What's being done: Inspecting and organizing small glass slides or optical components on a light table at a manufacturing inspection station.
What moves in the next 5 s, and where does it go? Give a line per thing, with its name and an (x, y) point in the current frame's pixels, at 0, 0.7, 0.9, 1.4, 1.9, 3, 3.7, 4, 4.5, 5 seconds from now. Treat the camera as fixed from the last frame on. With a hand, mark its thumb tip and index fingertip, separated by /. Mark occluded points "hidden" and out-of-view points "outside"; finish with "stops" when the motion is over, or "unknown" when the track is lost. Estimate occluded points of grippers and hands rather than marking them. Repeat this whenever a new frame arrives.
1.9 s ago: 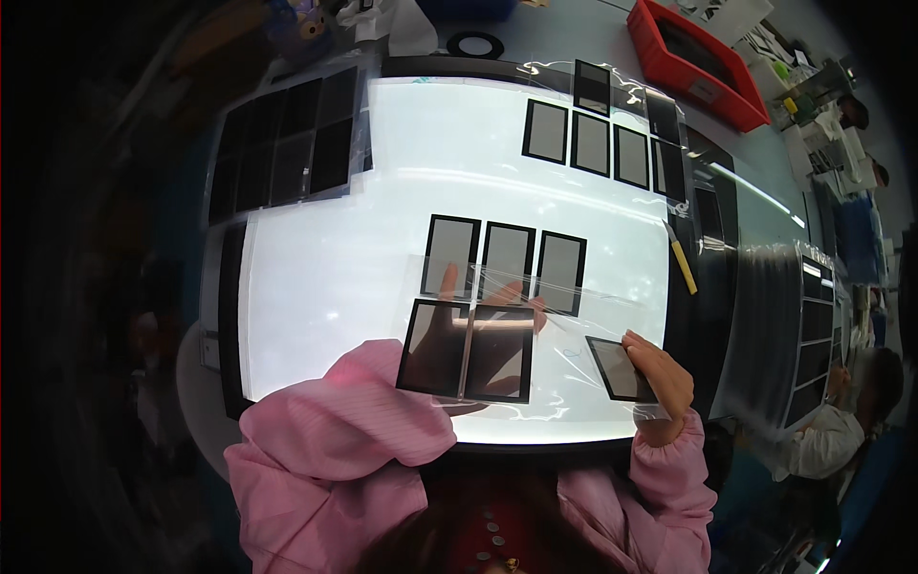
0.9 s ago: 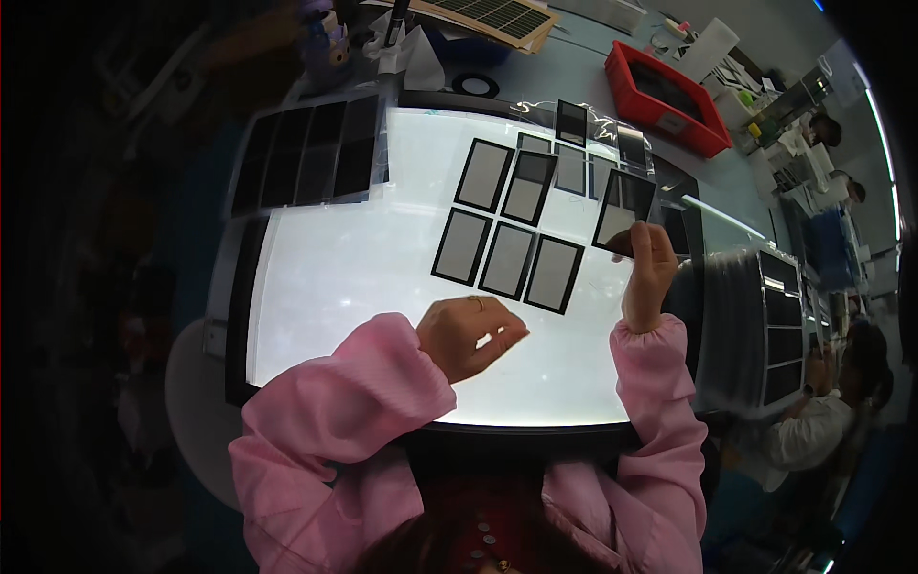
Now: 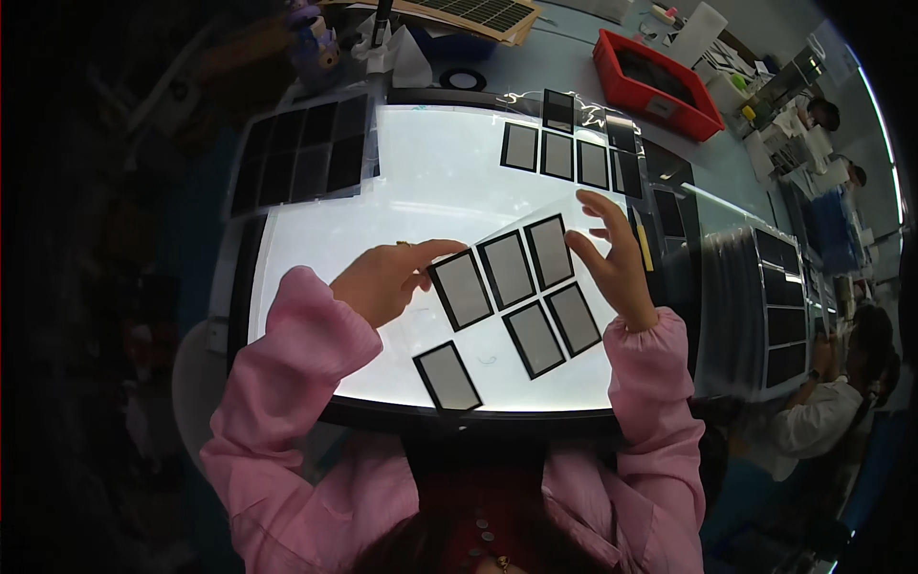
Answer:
clear film sheet with black-framed panels, one set apart: (495, 316) (486, 300) (485, 300) (482, 300) (491, 301) (489, 292) (484, 290) (481, 293) stops
single black-framed glass panel: (460, 288) (467, 255) (467, 255) (467, 255) (467, 255) (469, 238) hidden hidden hidden hidden
left hand: (415, 283)/(453, 251) (513, 363)/(539, 316) (514, 366)/(539, 320) (510, 371)/(536, 320) (516, 369)/(540, 319) (526, 358)/(529, 303) (514, 351)/(528, 299) (516, 351)/(536, 308) (511, 352)/(545, 333) (516, 348)/(540, 317)
right hand: (562, 240)/(568, 206) (555, 329)/(544, 319) (568, 345)/(561, 328) (567, 336)/(563, 319) (576, 321)/(573, 310) (470, 243)/(480, 227) (594, 168)/(582, 159) (539, 329)/(531, 278) (548, 305)/(539, 280) (536, 326)/(533, 306)

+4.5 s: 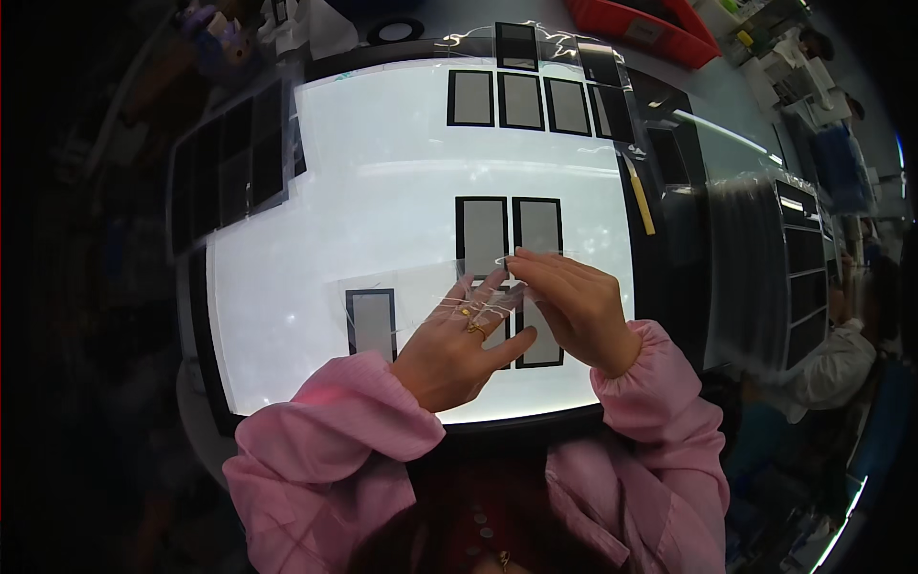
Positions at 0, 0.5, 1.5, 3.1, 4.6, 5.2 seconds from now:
clear film sheet with black-framed panels, one set apart: (452, 287) (454, 286) (514, 248) (432, 256) (445, 198) (455, 196)
left hand: (495, 345)/(531, 322) (501, 339)/(524, 303) (528, 319)/(520, 236) (468, 358)/(477, 289) (431, 292)/(424, 223) (477, 277)/(470, 211)
right hand: (532, 289)/(516, 263) (519, 318)/(510, 297) (570, 181)/(567, 175) (508, 323)/(485, 303) (554, 207)/(566, 205) (563, 196)/(552, 216)

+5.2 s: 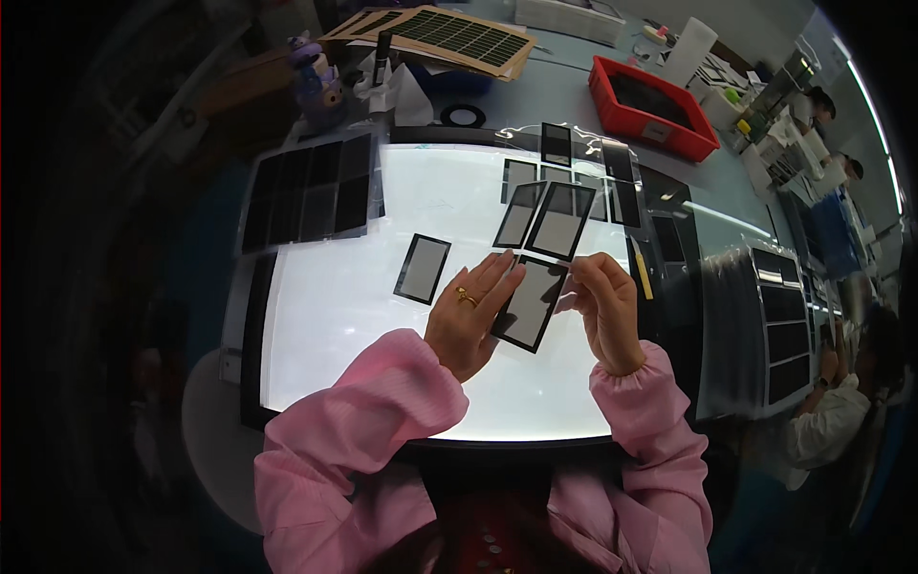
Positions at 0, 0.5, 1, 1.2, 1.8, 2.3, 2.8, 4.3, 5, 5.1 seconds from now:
clear film sheet with black-framed panels, one set apart: (499, 258) (258, 311) (267, 350) stops
clear film sheet with six panels in rows of four and two: hidden hidden hidden hidden hidden hidden hidden (332, 190) (464, 242) (467, 250)
clear film sheet with six black-framed panels and gaps: hidden hidden hidden hidden hidden hidden hidden (337, 192) (469, 244) (472, 253)
stack of film sheets with dark panels: (310, 189) (310, 189) (310, 189) (310, 189) (310, 189) (310, 189) (310, 189) (267, 146) (324, 198) (324, 198)
left hand: (513, 319)/(517, 265) (184, 314)/(205, 298) (188, 365)/(160, 364) (266, 303)/(258, 279) (276, 236)/(237, 234) (273, 230)/(234, 232) (251, 215)/(223, 202) (244, 179)/(249, 179) (360, 210)/(360, 202) (391, 249)/(393, 238)
right hand: (583, 259)/(574, 272) (551, 288)/(542, 295) (544, 298)/(536, 303) (540, 296)/(533, 302) (540, 310)/(533, 312) (537, 309)/(531, 311) (534, 309)/(531, 311) (392, 222)/(407, 227) (555, 289)/(555, 304) (556, 308)/(556, 319)

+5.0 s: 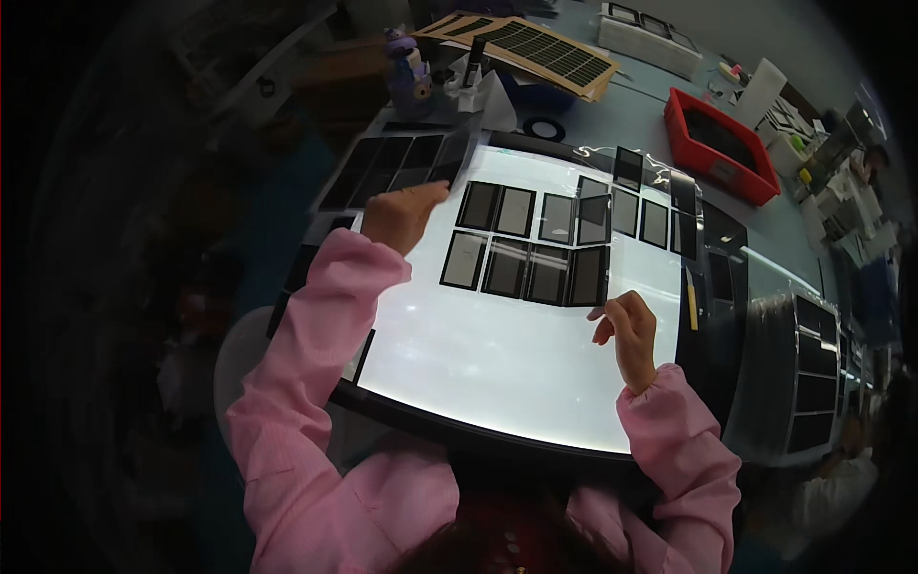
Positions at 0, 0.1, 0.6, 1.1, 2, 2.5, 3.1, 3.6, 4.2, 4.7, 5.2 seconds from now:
clear film sheet with six panels in rows of four and two: (531, 244) (534, 253) (556, 260) (552, 255) (553, 254) (465, 196) (382, 236) (293, 267) (263, 298) (491, 319) (542, 331)
clear film sheet with six black-framed panels and gaps: (535, 247) (535, 255) (542, 258) (540, 259) (548, 259) (554, 240) (616, 271) (617, 254) (381, 154) (410, 197) (409, 194)
left hand: (437, 198)/(437, 191) (461, 239)/(464, 230) (574, 333)/(576, 324) (572, 328)/(570, 320) (582, 332)/(588, 325) (386, 228)/(402, 199) (258, 247)/(274, 210) (205, 287)/(215, 261) (189, 336)/(190, 305) (557, 412)/(560, 386) (474, 248)/(474, 220)
right hand: (608, 302)/(607, 316) (606, 320)/(604, 331) (620, 320)/(612, 337) (610, 326)/(593, 335) (596, 334)/(600, 338) (618, 325)/(607, 334) (695, 309)/(677, 306) (702, 278)/(694, 264) (448, 142)/(436, 147) (634, 261)/(585, 282) (621, 306)/(616, 297)

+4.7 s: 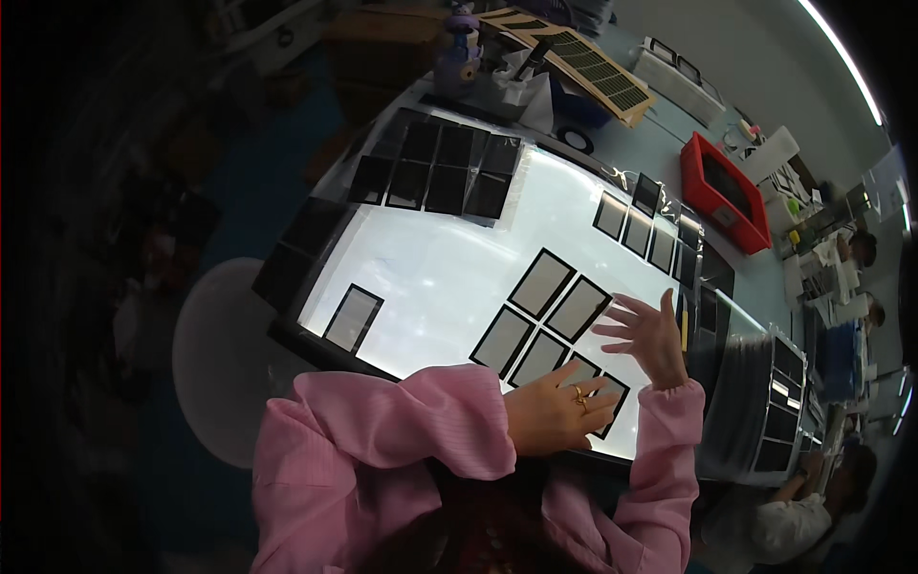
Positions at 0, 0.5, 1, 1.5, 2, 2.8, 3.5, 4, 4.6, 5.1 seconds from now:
clear film sheet with six panels in rows of four and two: (545, 330) (599, 350) (599, 350) (593, 303) (570, 345) (571, 346) (568, 349) (576, 345) (566, 345) (564, 344)
clear film sheet with six black-framed panels and gaps: (433, 166) (433, 162) (421, 151) stops
left hand: (588, 435)/(598, 408) (494, 241)/(496, 209) (544, 268)/(534, 218) (528, 299)/(554, 301) (565, 406)/(597, 384) (592, 406)/(605, 374) (572, 403)/(591, 357) (571, 406)/(585, 366) (566, 397)/(572, 365) (561, 386)/(578, 357)
right hand: (671, 286)/(609, 299) (644, 329)/(635, 318) (657, 311)/(647, 301) (691, 402)/(693, 383) (651, 322)/(658, 305) (624, 356)/(638, 346) (604, 293)/(614, 279) (590, 367)/(593, 353) (578, 363)/(588, 345) (585, 356)/(593, 338)

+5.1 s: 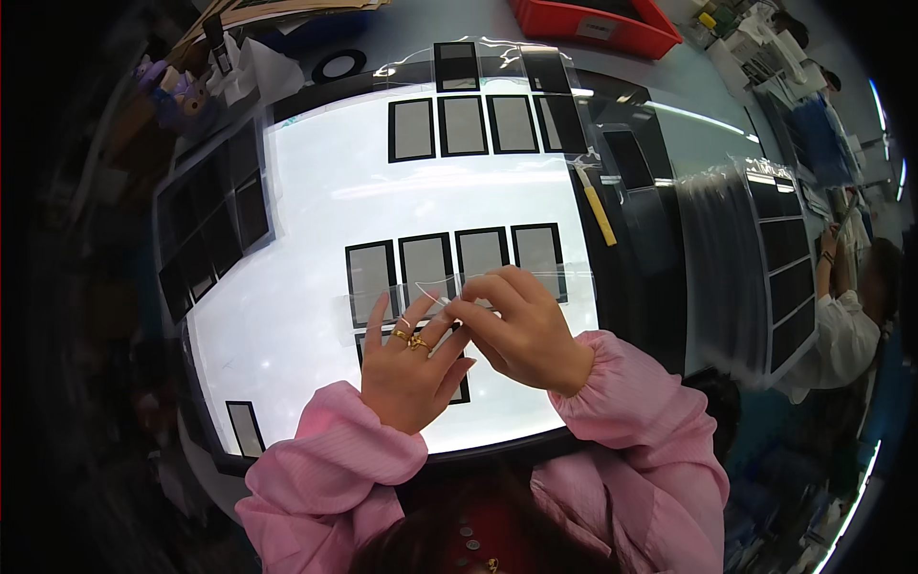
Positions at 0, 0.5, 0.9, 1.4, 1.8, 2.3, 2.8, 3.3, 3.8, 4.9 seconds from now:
clear film sheet with six panels in rows of four and two: (452, 309) (460, 311) (454, 267) (459, 266) (467, 336) (453, 289) (434, 248) (372, 254) (423, 322) (431, 316)
left hand: (466, 363)/(467, 324) (466, 366)/(464, 341) (465, 374)/(466, 332) (472, 374)/(473, 329) (481, 373)/(469, 318) (469, 332)/(457, 289) (520, 260)/(522, 253) (255, 269)/(244, 250) (348, 385)/(336, 360) (510, 374)/(506, 312)
right hand: (469, 325)/(456, 310) (523, 227)/(522, 224) (543, 176)/(542, 177) (570, 283)/(564, 268) (592, 395)/(587, 388) (572, 317)/(571, 303) (569, 255)/(571, 246) (534, 250)/(528, 243) (516, 215)/(519, 206) (546, 306)/(545, 298)

